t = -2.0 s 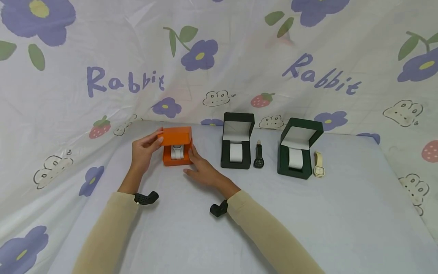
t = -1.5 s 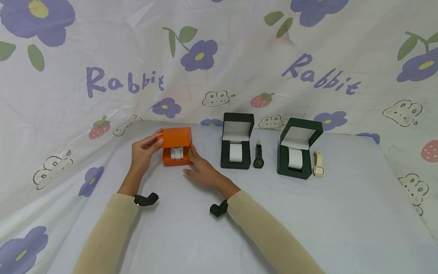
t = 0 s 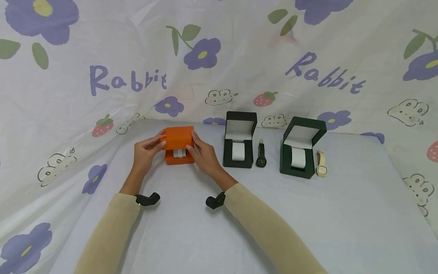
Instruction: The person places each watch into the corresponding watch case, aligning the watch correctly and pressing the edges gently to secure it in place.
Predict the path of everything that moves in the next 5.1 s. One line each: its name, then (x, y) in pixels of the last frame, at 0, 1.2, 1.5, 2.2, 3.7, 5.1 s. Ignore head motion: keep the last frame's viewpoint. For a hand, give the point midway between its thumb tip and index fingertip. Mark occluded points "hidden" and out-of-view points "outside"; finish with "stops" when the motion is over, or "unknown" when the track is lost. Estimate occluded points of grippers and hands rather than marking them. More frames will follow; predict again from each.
left hand: (173, 139) (174, 144) (174, 145) (173, 144) (219, 144) (236, 147)
right hand: (196, 139) (196, 143) (195, 145) (199, 146) (235, 149) (265, 145)

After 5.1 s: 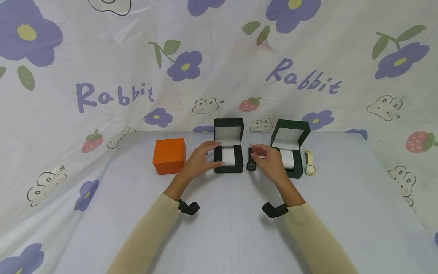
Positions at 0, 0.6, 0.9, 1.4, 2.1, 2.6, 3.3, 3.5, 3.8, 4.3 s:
black wristwatch: (251, 164) (251, 164) (251, 164) (248, 164) (247, 164) (248, 165) (251, 160) (252, 158) (251, 155) (252, 151)
right hand: (253, 149) (253, 153) (252, 157) (251, 159) (251, 160) (251, 160) (252, 157) (251, 154) (253, 150) (253, 146)

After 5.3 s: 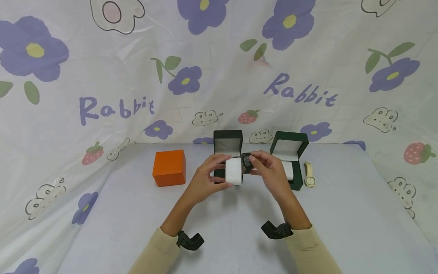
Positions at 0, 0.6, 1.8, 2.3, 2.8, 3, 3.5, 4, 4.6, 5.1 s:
black wristwatch: (247, 162) (243, 164) (238, 160) (235, 160) stops
white watch pillow: (233, 170) (234, 172) (229, 168) (227, 167) (226, 165) stops
left hand: (234, 168) (234, 169) (230, 166) (227, 163) stops
right hand: (249, 155) (245, 158) (242, 160) (240, 162) (239, 162) (240, 163) (239, 163) (238, 164) (237, 173) (239, 173)

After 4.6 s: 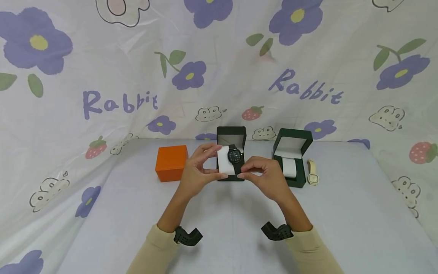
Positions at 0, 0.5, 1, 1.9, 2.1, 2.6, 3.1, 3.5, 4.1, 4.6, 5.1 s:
black wristwatch: (234, 157) (236, 158) (241, 162) stops
white watch pillow: (226, 161) (227, 161) (232, 165) stops
left hand: (227, 159) (228, 159) (231, 164) stops

